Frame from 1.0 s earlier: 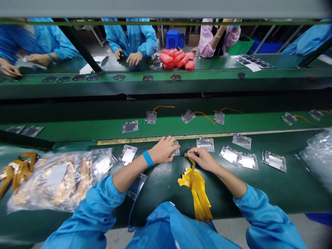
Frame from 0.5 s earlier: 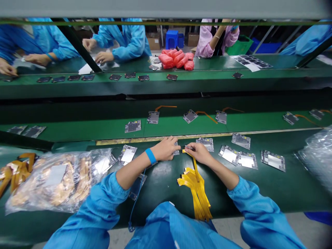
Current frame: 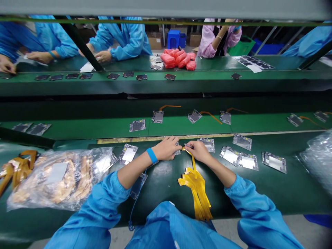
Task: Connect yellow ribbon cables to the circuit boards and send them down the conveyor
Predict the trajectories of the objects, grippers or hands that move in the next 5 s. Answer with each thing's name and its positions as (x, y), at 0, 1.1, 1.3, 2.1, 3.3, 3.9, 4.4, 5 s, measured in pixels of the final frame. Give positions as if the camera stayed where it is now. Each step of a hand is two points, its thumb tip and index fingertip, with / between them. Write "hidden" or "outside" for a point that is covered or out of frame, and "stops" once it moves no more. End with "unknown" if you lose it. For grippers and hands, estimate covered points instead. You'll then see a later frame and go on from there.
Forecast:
circuit board: (176, 149) (175, 147) (175, 147) (176, 147) (136, 117) (146, 120) stops
circuit board: (137, 125) (137, 125) (137, 125) (137, 125) (137, 125) (165, 125) (170, 125) (177, 150)
yellow ribbon cable: (193, 161) (191, 160) (192, 160) (193, 162) (152, 113) (161, 111) stops
yellow ribbon cable: hidden hidden hidden hidden hidden hidden (190, 192) (192, 164)
left hand: (173, 154)/(180, 149) (172, 153)/(175, 150) (173, 153)/(176, 150) (175, 154)/(181, 150) (139, 123)/(138, 111) (165, 133)/(169, 124) (167, 130)/(172, 122) (174, 157)/(180, 149)
right hand: (185, 147)/(187, 150) (184, 147)/(186, 150) (184, 147)/(184, 150) (183, 145)/(183, 148) (190, 151)/(191, 152) (187, 180)/(186, 176) (187, 173)/(186, 176) (190, 150)/(191, 154)

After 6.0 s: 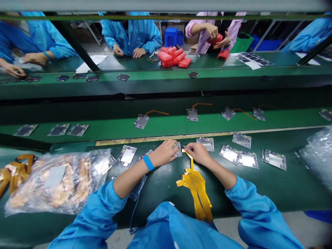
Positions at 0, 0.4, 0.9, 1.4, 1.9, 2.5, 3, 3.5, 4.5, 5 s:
circuit board: (177, 149) (177, 150) (177, 150) (177, 149) (177, 149) (176, 148) (174, 149) (141, 123) stops
circuit board: (147, 155) (147, 155) (147, 155) (147, 155) (147, 155) (147, 155) (147, 155) (147, 155) (159, 156) (167, 153)
yellow ribbon cable: (191, 162) (192, 162) (192, 162) (192, 162) (191, 161) (194, 164) (192, 158) (161, 110) stops
left hand: (175, 156)/(176, 152) (175, 156)/(175, 153) (175, 157)/(176, 153) (176, 156)/(180, 152) (177, 155)/(183, 152) (177, 155)/(183, 152) (171, 155)/(176, 148) (149, 141)/(148, 134) (169, 160)/(172, 152) (168, 159)/(173, 156)
right hand: (185, 149)/(185, 151) (186, 149)/(185, 151) (186, 149)/(185, 151) (185, 149)/(184, 151) (184, 150)/(184, 151) (183, 150)/(183, 151) (188, 147)/(187, 149) (186, 162)/(188, 164) (188, 175)/(191, 179) (186, 168)/(188, 171)

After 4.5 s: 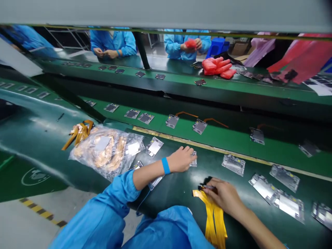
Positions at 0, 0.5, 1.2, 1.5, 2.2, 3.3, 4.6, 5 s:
circuit board: (192, 159) (198, 159) (202, 159) (202, 159) (204, 159) (205, 157) (200, 127) (200, 127)
circuit board: (146, 118) (146, 118) (146, 118) (146, 118) (146, 118) (146, 118) (175, 126) (175, 126)
yellow ribbon cable: hidden (222, 202) (220, 178) (218, 178) (218, 177) (219, 180) (212, 117) (212, 117)
left hand: (189, 165)/(194, 159) (189, 164)/(194, 162) (188, 163)/(191, 160) (188, 163)/(190, 160) (189, 163)/(193, 161) (190, 163)/(198, 162) (168, 128)/(176, 123) (168, 129)/(177, 122)
right hand: (206, 189)/(208, 194) (206, 180)/(208, 185) (200, 159)/(199, 161) (199, 159)/(198, 160) (198, 159)/(197, 160) (200, 160)/(198, 161) (200, 196)/(198, 191) (198, 196)/(198, 194)

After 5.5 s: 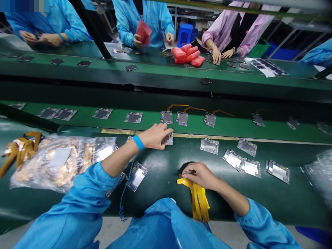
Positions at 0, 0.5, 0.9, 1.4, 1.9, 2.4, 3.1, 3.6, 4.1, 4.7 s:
circuit board: (168, 138) (172, 145) (170, 145) (170, 145) (170, 145) (170, 145) (170, 144) (171, 146) (177, 122) (194, 124)
circuit board: (134, 118) (134, 118) (134, 118) (134, 118) (134, 118) (134, 118) (134, 118) (134, 118) (134, 118) (164, 121)
yellow ribbon cable: (191, 187) (189, 161) (187, 160) (186, 160) (186, 160) (186, 160) (187, 162) (188, 162) (192, 112) (206, 114)
left hand: (163, 144)/(171, 133) (169, 151)/(176, 147) (169, 152)/(173, 148) (168, 151)/(172, 147) (169, 151)/(171, 148) (169, 152)/(174, 148) (172, 150)/(176, 149) (170, 150)/(174, 147) (174, 122)/(174, 114) (160, 126)/(165, 117)
right hand: (182, 176)/(182, 178) (183, 148)/(184, 149) (181, 146)/(182, 148) (180, 146)/(180, 147) (181, 146)/(181, 147) (180, 146)/(180, 148) (178, 144)/(177, 146) (182, 145)/(181, 147) (198, 151)/(197, 151) (193, 171)/(192, 169)

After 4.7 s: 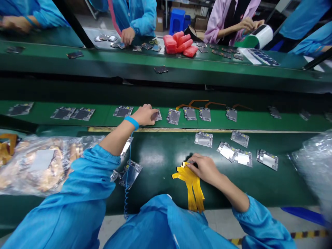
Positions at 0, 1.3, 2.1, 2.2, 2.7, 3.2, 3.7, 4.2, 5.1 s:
circuit board: (155, 116) (168, 142) (166, 142) (166, 142) (164, 142) (164, 141) (165, 142) (175, 115) (184, 111)
circuit board: (123, 111) (123, 111) (123, 111) (123, 111) (123, 111) (123, 111) (123, 111) (123, 111) (162, 119)
yellow ribbon cable: hidden (190, 155) (180, 155) (180, 155) (179, 155) (179, 155) (181, 154) (191, 109) (195, 100)
left hand: (153, 121)/(158, 112) (167, 148)/(172, 143) (165, 147)/(166, 145) (165, 147)/(165, 146) (166, 147)/(173, 143) (167, 147)/(172, 144) (164, 147)/(168, 142) (174, 122)/(173, 112) (158, 124)/(164, 112)
right hand: (188, 165)/(187, 163) (180, 142)/(182, 146) (176, 142)/(176, 145) (176, 142)/(177, 146) (175, 142)/(176, 146) (175, 140)/(172, 140) (177, 140)/(175, 142) (199, 142)/(197, 145) (182, 171)/(180, 169)

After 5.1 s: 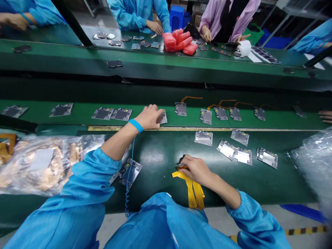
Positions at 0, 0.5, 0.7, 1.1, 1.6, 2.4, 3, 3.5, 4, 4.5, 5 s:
circuit board: (161, 118) (167, 142) (167, 143) (166, 141) (166, 139) (166, 139) (165, 138) (166, 138) (168, 130) (174, 112) (174, 112)
yellow ribbon cable: hidden (185, 167) (188, 154) (188, 155) (181, 151) (181, 150) (183, 151) (183, 153) (186, 133) (191, 107) (191, 107)
left hand: (157, 123)/(163, 111) (163, 149)/(171, 138) (164, 149)/(172, 141) (165, 146)/(170, 142) (165, 144)/(165, 141) (165, 144)/(166, 141) (167, 143)/(172, 141) (166, 143)/(172, 140) (166, 135)/(166, 131) (156, 120)/(163, 111) (160, 115)/(167, 109)
right hand: (182, 170)/(180, 167) (183, 153)/(183, 155) (188, 140)/(187, 143) (180, 143)/(185, 148) (175, 137)/(176, 140) (174, 137)/(177, 141) (174, 135)/(175, 140) (175, 138)/(173, 140) (193, 156)/(193, 152) (190, 168)/(187, 168) (178, 172)/(179, 170)

